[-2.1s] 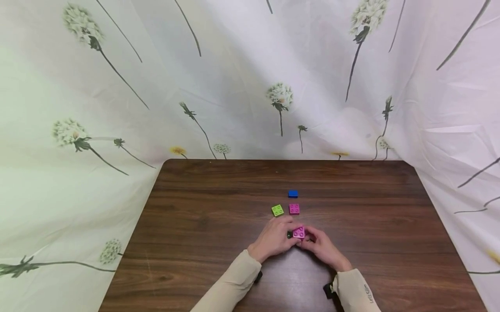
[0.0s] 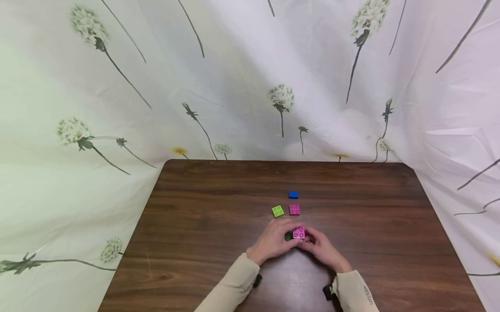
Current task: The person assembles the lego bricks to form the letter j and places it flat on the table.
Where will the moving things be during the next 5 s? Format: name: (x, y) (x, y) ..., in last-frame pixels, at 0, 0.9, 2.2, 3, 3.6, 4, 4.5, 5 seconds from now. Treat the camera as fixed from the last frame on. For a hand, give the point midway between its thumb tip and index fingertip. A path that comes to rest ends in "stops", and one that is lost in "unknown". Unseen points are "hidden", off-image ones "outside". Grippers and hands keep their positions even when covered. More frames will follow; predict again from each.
lime green square lego brick: (277, 211) (277, 211) (275, 212) (275, 213) (271, 213) (272, 212) (281, 210) (293, 215)
left hand: (291, 231) (263, 210) (265, 213) (264, 214) (262, 214) (262, 213) (272, 213) (283, 218)

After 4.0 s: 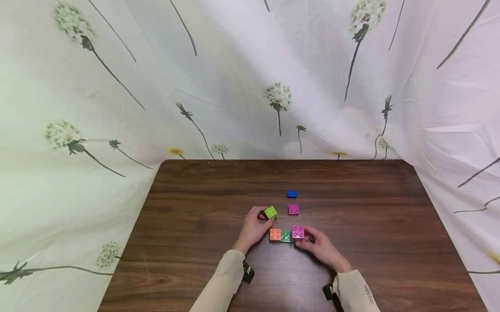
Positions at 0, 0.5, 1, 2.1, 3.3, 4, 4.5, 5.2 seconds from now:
lime green square lego brick: (270, 212) (280, 211) (291, 216) (299, 227) stops
left hand: (260, 214) (270, 213) (281, 219) (289, 228) stops

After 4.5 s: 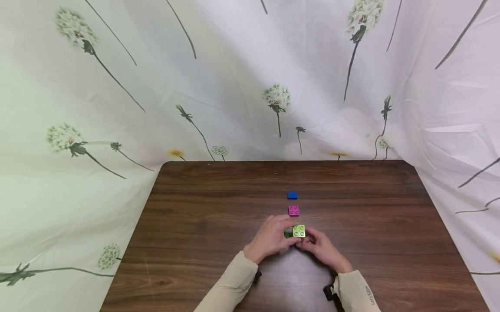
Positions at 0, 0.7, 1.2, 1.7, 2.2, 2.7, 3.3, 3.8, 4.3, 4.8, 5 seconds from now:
left hand: (289, 232) (289, 232) (288, 233) (288, 233) (289, 233) (274, 235) (267, 233) stops
right hand: (287, 237) (286, 236) (286, 237) (286, 238) (286, 237) (286, 236) (291, 229) (286, 208) stops

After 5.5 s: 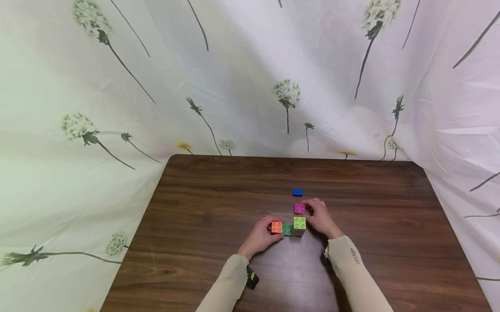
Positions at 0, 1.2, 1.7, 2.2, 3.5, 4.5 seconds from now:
magenta square lego brick: (300, 208) (306, 207) (306, 206) (302, 212) (302, 218) (302, 220)
right hand: (291, 209) (295, 209) (294, 207) (290, 214) (289, 223) (288, 223)

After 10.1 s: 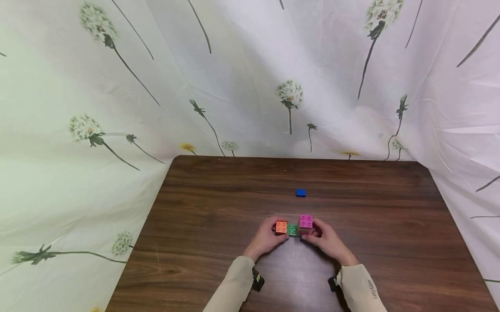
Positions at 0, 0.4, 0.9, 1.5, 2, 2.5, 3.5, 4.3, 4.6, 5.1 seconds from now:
lime green square lego brick: hidden (307, 227) (307, 224) (307, 222) (308, 219) (308, 218) (305, 213) (306, 209) stops
magenta square lego brick: (306, 222) (307, 220) (308, 216) (308, 213) (308, 209) (309, 208) (306, 205) stops

